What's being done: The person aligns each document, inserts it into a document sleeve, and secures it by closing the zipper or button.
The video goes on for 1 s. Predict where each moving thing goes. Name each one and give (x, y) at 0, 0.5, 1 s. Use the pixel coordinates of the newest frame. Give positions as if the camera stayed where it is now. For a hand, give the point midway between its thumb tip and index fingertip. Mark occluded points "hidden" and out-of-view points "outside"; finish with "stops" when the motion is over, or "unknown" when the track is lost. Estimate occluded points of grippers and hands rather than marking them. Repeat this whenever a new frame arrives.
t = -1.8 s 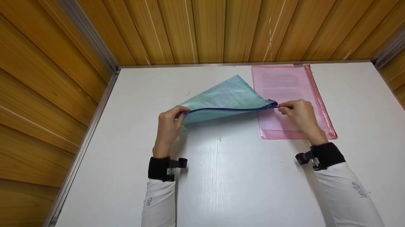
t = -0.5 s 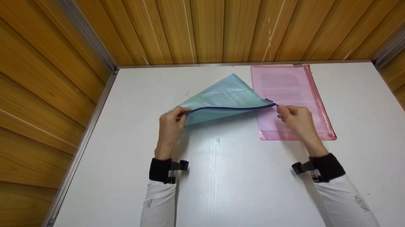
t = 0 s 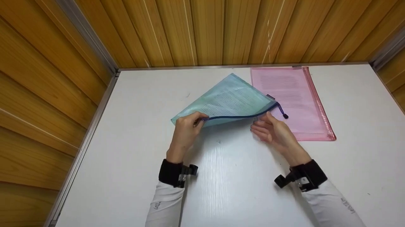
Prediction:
left hand: (210, 121) (233, 135) unknown
right hand: (269, 117) (258, 116) unknown

